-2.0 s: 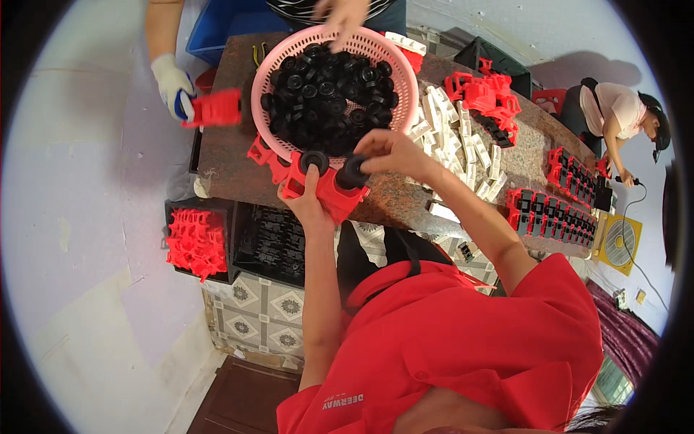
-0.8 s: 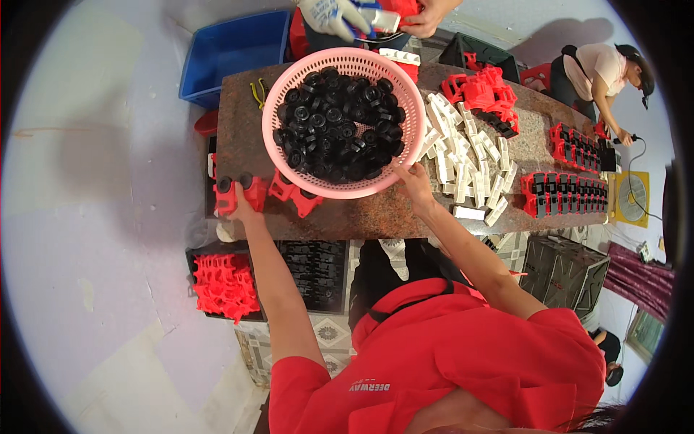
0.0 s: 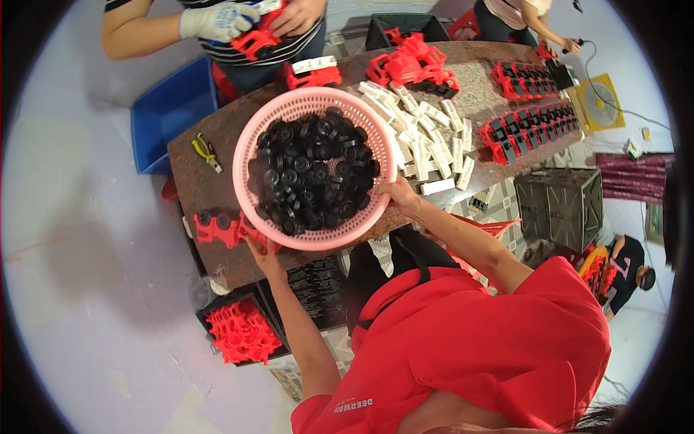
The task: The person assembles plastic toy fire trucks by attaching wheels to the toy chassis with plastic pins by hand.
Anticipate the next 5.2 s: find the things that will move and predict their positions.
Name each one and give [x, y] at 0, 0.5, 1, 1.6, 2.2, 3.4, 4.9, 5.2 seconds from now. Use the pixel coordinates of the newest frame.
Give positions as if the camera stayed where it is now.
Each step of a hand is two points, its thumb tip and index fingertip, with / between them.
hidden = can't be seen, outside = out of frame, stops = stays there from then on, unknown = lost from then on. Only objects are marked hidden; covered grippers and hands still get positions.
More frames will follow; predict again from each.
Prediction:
pink plastic basket of wheels: [314, 168] [337, 182] stops
red toy truck chassis: hidden hidden [423, 45] [344, 229] [344, 221] [326, 235] [370, 236] [356, 224]
red toy truck body shell: [255, 233] [244, 210] stops
black toy wheel: hidden hidden hidden hidden [338, 202] [300, 222] hidden hidden
left hand: [269, 238]/[247, 235] [257, 225]/[237, 220] [340, 184]/[324, 178] [328, 240]/[323, 222] [346, 219]/[298, 220] [302, 225]/[293, 220] [371, 264]/[338, 225] [350, 224]/[318, 219]
right hand: [376, 190]/[374, 187] [411, 171]/[416, 156] [426, 82]/[416, 54] [329, 151]/[324, 138] [346, 198]/[335, 188] [324, 154]/[315, 149] [343, 153]/[328, 151] [340, 146]/[339, 138]

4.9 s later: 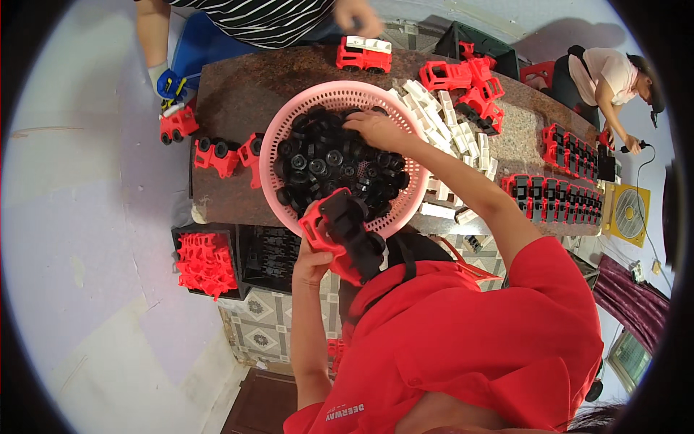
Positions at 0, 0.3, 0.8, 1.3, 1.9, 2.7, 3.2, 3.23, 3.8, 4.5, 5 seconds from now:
red toy truck chassis: [342, 233] [328, 220] [333, 220] [329, 221] [302, 217] [238, 214] [225, 179] [230, 176] [223, 143] stops
red toy truck chassis: [445, 76] [445, 76] [445, 76] [445, 76] [445, 76] [445, 76] [445, 76] [445, 76] [334, 173] [324, 205] [339, 210]
black toy wheel: hidden hidden [341, 198] [319, 195] [300, 187] [219, 209] [209, 175] [214, 170] [214, 160] hidden hidden
black toy wheel: hidden hidden hidden hidden [335, 204] [240, 209] [226, 179] [231, 176] [233, 163] hidden hidden
black toy wheel: hidden hidden hidden hidden hidden hidden hidden hidden hidden [350, 140] [339, 198]
left hand: [332, 259]/[320, 209] [330, 214]/[304, 195] [342, 206]/[306, 193] [321, 200]/[303, 194] [302, 190]/[278, 190] [245, 213]/[222, 213] [219, 186]/[212, 197] [221, 185]/[212, 202] [336, 170]/[309, 168] [291, 198]/[297, 184] [312, 196]/[308, 184]
right hand: [355, 142]/[341, 135] [356, 135]/[358, 126] [349, 195]/[344, 176] [367, 116]/[362, 103] [339, 200]/[336, 181] [296, 203]/[295, 164] [443, 87]/[441, 57] [447, 88]/[442, 60] [370, 187]/[371, 170] [351, 137]/[348, 129] [344, 195]/[345, 185]

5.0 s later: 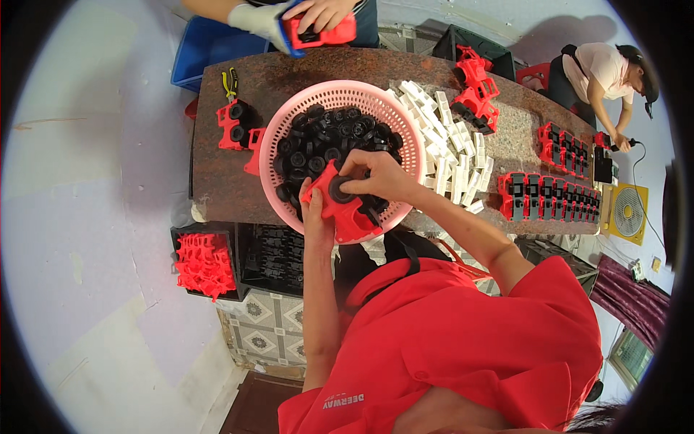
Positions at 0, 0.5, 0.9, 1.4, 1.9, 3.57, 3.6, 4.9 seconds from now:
red toy truck chassis: [340, 204] [341, 207] [341, 206] [346, 208] [340, 208] [321, 196] [322, 197] [340, 210]
left hand: [315, 187]/[311, 176] [314, 192]/[313, 181] [314, 190]/[311, 179] [346, 197]/[305, 191] [339, 197]/[308, 188] [363, 227]/[301, 189] [350, 230]/[296, 190] [338, 197]/[310, 189]
right hand: [347, 186]/[347, 177] [349, 188]/[350, 178] [350, 188]/[353, 177] [346, 187]/[335, 168] [336, 188]/[328, 172] [360, 222]/[338, 178] [363, 223]/[340, 176] [349, 186]/[343, 175]

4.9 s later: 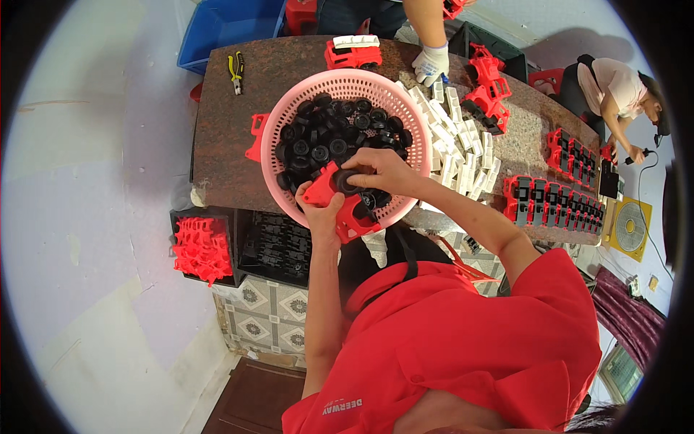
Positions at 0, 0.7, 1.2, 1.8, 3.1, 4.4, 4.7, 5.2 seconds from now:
red toy truck chassis: [340, 203] [353, 223] [318, 198] [314, 192] [239, 131] stops
red toy truck chassis: [487, 110] [487, 110] [487, 110] [487, 110] [491, 109] [322, 199] [330, 197] [341, 230]
black toy wheel: [347, 180] [351, 199] [312, 173] [310, 166] [229, 125] [236, 116] stops
black toy wheel: hidden hidden hidden [344, 189] [247, 129] [258, 118] stops
black toy wheel: hidden hidden hidden hidden hidden [356, 131] [340, 175] [353, 210]
left hand: [338, 190]/[310, 180] [350, 211]/[327, 200] [315, 179]/[297, 174] [328, 190]/[297, 176] [245, 137]/[251, 137] [330, 196]/[296, 182] [340, 193]/[302, 175] [343, 226]/[314, 206]
right hand: [351, 179]/[345, 167] [353, 201]/[343, 184] [367, 135]/[371, 127] [346, 188]/[336, 162] [491, 131]/[507, 112] [360, 136]/[363, 124] [348, 175]/[343, 163] [346, 220]/[333, 195]

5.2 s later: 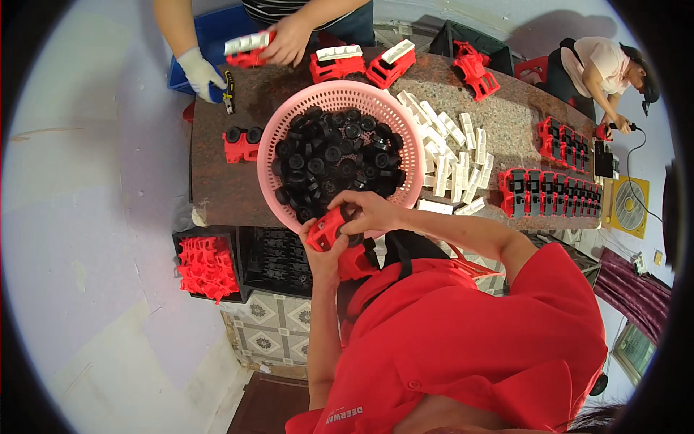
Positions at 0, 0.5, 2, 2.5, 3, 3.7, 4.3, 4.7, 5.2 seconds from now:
red toy truck chassis: [343, 241] [306, 229] [310, 219] [312, 215] [322, 216] [326, 256] [324, 232] [334, 237] [317, 244]
black toy wheel: [352, 220] [297, 207] [306, 191] [312, 189] [327, 196] hidden hidden hidden hidden
black toy wheel: hidden hidden [340, 215] [341, 216] [358, 224] hidden hidden hidden hidden
black toy wheel: hidden hidden hidden hidden hidden hidden [321, 204] [334, 215] [308, 224]
left hand: [344, 236]/[314, 220] [293, 212]/[282, 210] [315, 216]/[275, 212] [317, 214]/[273, 207] [354, 230]/[290, 216] [316, 260]/[310, 229] [313, 222]/[296, 214] [335, 226]/[308, 217] [306, 233]/[288, 231]
right hand: [346, 230]/[332, 207] [328, 132]/[338, 121] [341, 215]/[337, 202] [342, 219]/[338, 201] [338, 223]/[324, 196] [313, 185]/[306, 177] [324, 197]/[317, 188] [333, 220]/[316, 195] [303, 149]/[318, 132]

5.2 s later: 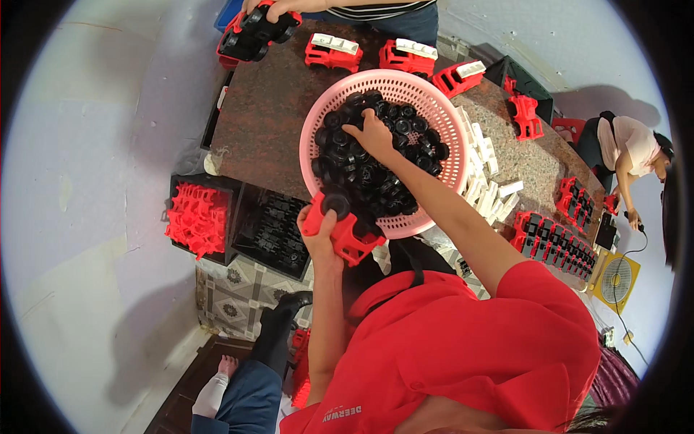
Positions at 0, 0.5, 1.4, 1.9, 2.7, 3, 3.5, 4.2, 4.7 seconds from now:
red toy truck chassis: [342, 228] [336, 195] [316, 187] [252, 121] [281, 105] stops
red toy truck chassis: [525, 115] [525, 115] [525, 115] [525, 115] [388, 188] [343, 221] [350, 206] [352, 232] [315, 205]
black toy wheel: [335, 205] [334, 169] [316, 169] [244, 101] [271, 89] stops
black toy wheel: hidden [364, 192] [344, 195] [255, 111] [292, 98] stops
black toy wheel: hidden hidden hidden hidden hidden hidden [362, 183] [357, 214] [305, 182]
left hand: [333, 213]/[311, 207] [327, 176]/[309, 170] [339, 202]/[303, 176] [256, 109]/[258, 109] [383, 183]/[376, 173] [326, 213]/[329, 197] [345, 199]/[337, 180] [360, 223]/[322, 202] [308, 188]/[297, 177]
right hand: [346, 128]/[364, 117] [372, 189]/[367, 176] [346, 201]/[338, 155] [487, 134]/[514, 126] [408, 222]/[414, 205] [371, 150]/[373, 132] [368, 180]/[368, 166] [356, 213]/[349, 190] [366, 162]/[367, 147]

